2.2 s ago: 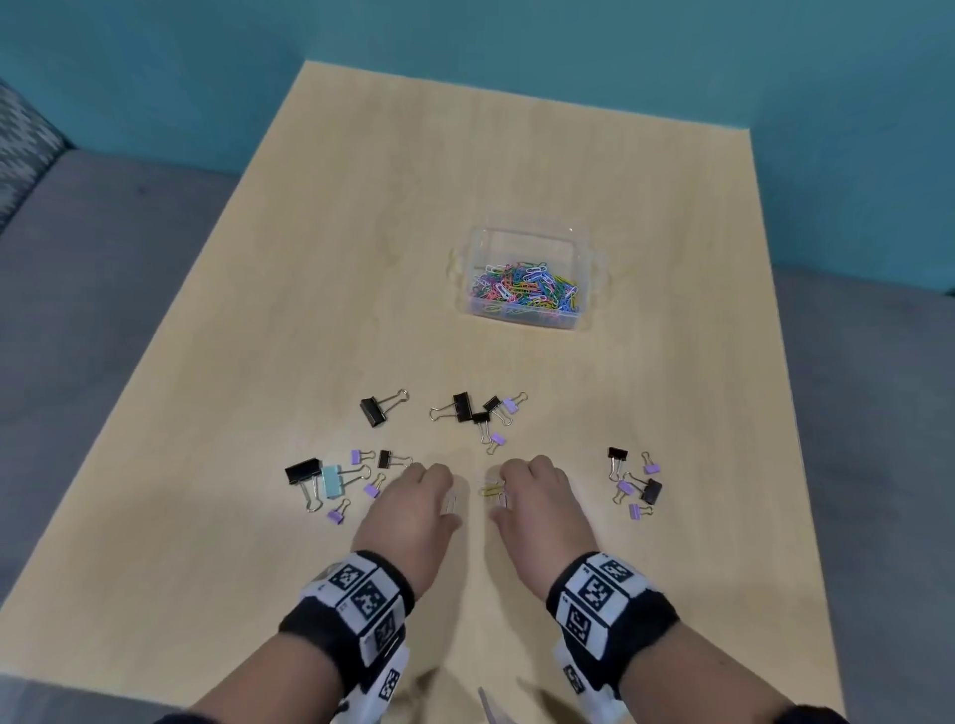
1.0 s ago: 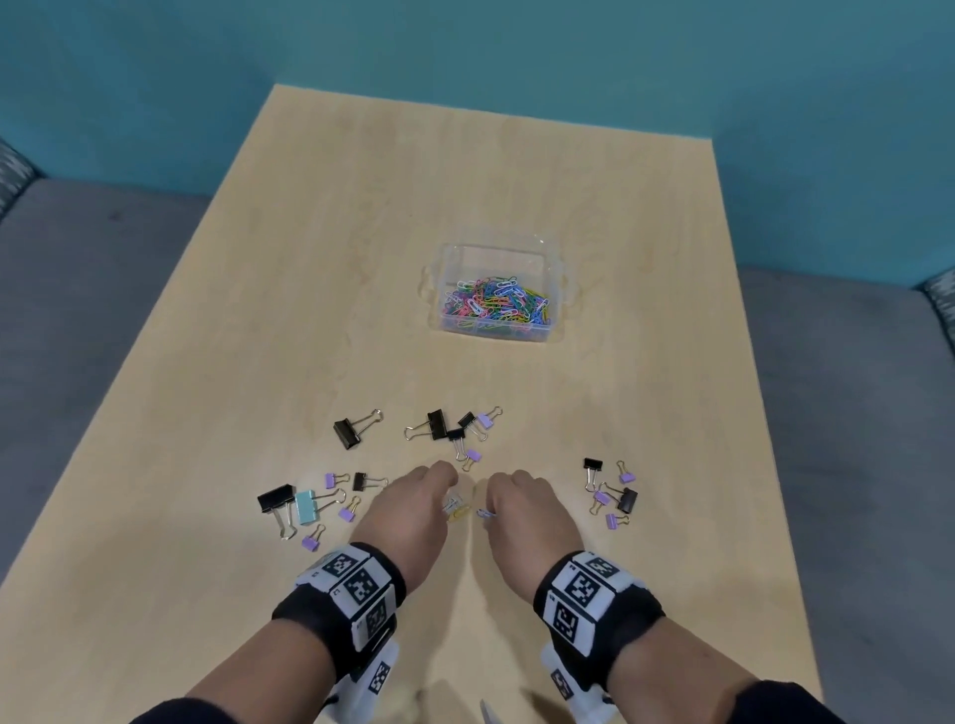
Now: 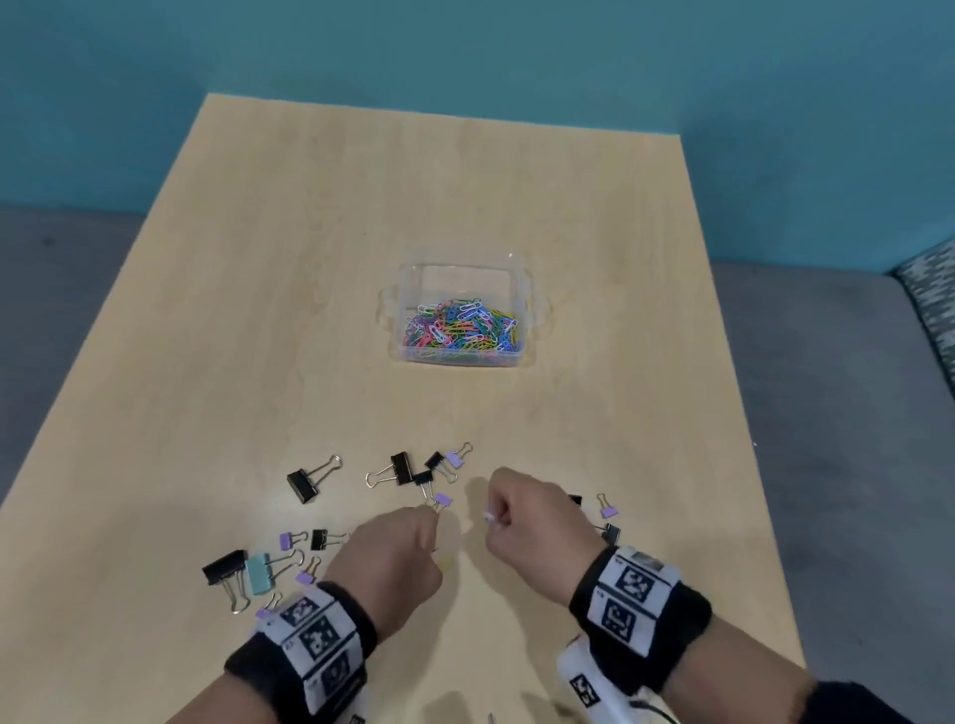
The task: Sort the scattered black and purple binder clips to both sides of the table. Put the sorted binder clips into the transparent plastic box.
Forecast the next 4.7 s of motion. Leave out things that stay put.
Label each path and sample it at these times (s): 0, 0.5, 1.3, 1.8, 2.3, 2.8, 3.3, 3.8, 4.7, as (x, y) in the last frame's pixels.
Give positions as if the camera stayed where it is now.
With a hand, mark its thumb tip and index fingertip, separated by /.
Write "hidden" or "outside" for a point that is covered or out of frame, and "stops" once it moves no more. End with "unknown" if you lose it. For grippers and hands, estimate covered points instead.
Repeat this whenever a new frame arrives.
large black binder clip: (303, 485) (303, 485) (303, 485) (303, 485) (303, 485) (322, 477) (191, 482) hidden hidden
large black binder clip: (225, 567) (225, 567) (225, 567) (225, 567) (225, 567) (225, 567) (225, 567) (227, 560) (180, 593)
left hand: (411, 572)/(410, 555) (416, 313)/(410, 305) (413, 578)/(425, 579) (413, 316)/(423, 311) (274, 450)/(273, 439) (315, 484)/(309, 473) (204, 509)/(197, 486) (235, 567)/(231, 545) (193, 565)/(196, 571)
right hand: (502, 524)/(497, 523) (506, 321)/(507, 308) (472, 531)/(463, 535) (517, 350)/(502, 342) (615, 484)/(611, 468) (605, 503)/(601, 489) (621, 506)/(606, 503) (626, 515)/(613, 502) (628, 532)/(609, 531)

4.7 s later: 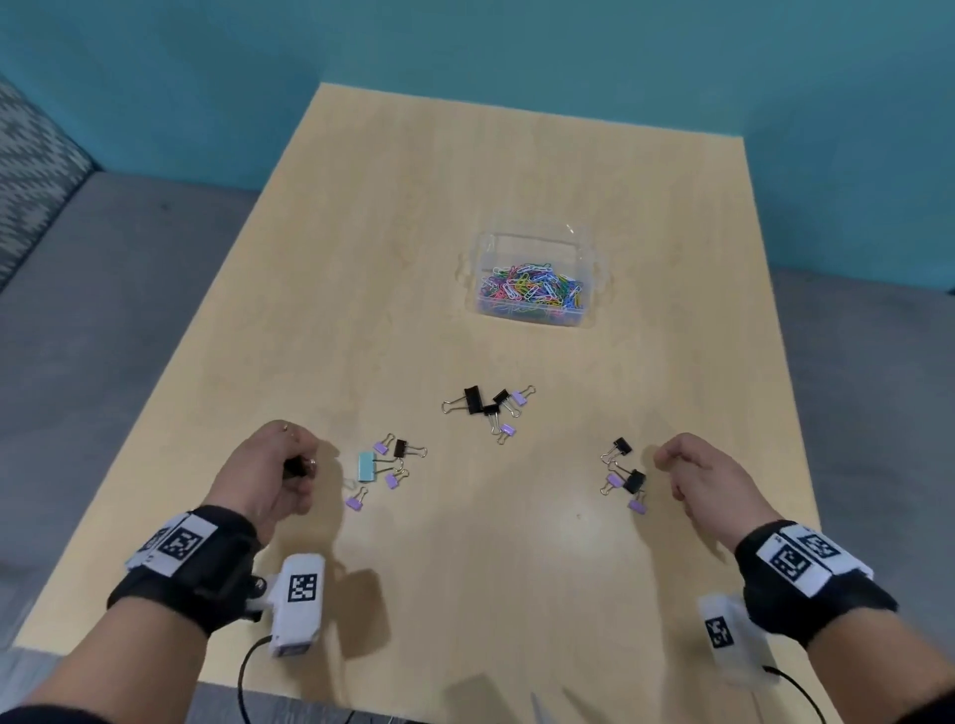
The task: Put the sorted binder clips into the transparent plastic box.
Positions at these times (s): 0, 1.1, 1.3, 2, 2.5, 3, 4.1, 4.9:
large black binder clip: (295, 467) (376, 438) (357, 375) (469, 288) (525, 245) stops
small purple binder clip: (355, 503) (355, 503) (355, 503) (355, 503) (368, 496) (380, 489) (381, 500) hidden
small black binder clip: (622, 446) (622, 446) (622, 446) (622, 446) (622, 446) (620, 444) (620, 447) (591, 396)
black binder clip: (634, 481) (555, 245) (543, 246) stops
left hand: (306, 447)/(311, 451) (408, 438)/(387, 426) (382, 390)/(383, 377) (541, 227)/(530, 205) (398, 457)/(372, 454) (378, 472)/(359, 474) (391, 484)/(400, 472) (420, 466)/(417, 474)
right hand: (677, 467)/(659, 465) (561, 246)/(561, 233) (568, 237)/(566, 213) (643, 543)/(633, 509) (657, 497)/(651, 487) (598, 469)/(614, 481) (603, 457)/(612, 433) (571, 373)/(578, 372)

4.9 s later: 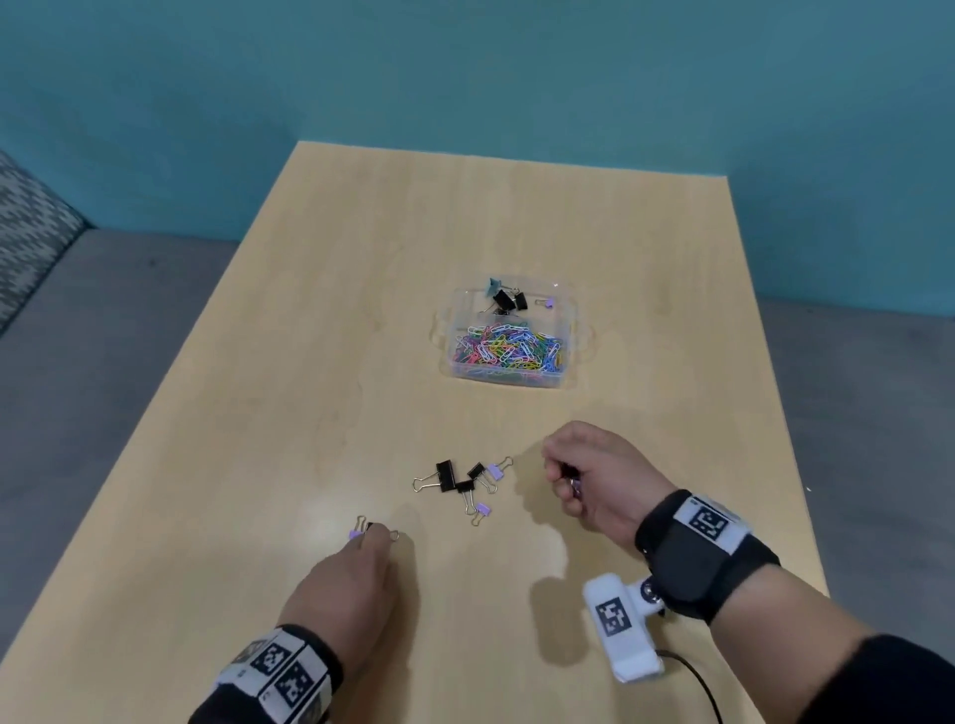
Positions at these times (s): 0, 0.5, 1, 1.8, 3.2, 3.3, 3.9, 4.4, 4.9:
small purple binder clip: (355, 533) (355, 533) (355, 533) hidden hidden (380, 546) (380, 492) hidden hidden
small black binder clip: (476, 470) (476, 470) (476, 470) (476, 470) (476, 467) (487, 471) (545, 442) hidden hidden
small black binder clip: (466, 485) (466, 485) (466, 485) (466, 485) (466, 485) (466, 485) (466, 485) (463, 488) (514, 396)
small purple binder clip: (483, 509) (483, 509) (483, 509) (483, 509) hidden hidden (544, 469) hidden hidden
left hand: (385, 559)/(380, 570) (446, 383)/(443, 386) (471, 290)/(476, 273) (384, 534)/(375, 525) (390, 537)/(375, 527) (408, 544)/(385, 535) (385, 483)/(381, 495) (427, 479)/(427, 456) (451, 482)/(436, 462)
right hand: (546, 451)/(552, 451) (506, 465)/(500, 462) (567, 331)/(576, 326) (496, 472)/(502, 460) (493, 477)/(481, 462) (498, 471)/(493, 464) (537, 435)/(528, 436) (482, 489)/(457, 475) (513, 399)/(521, 394)

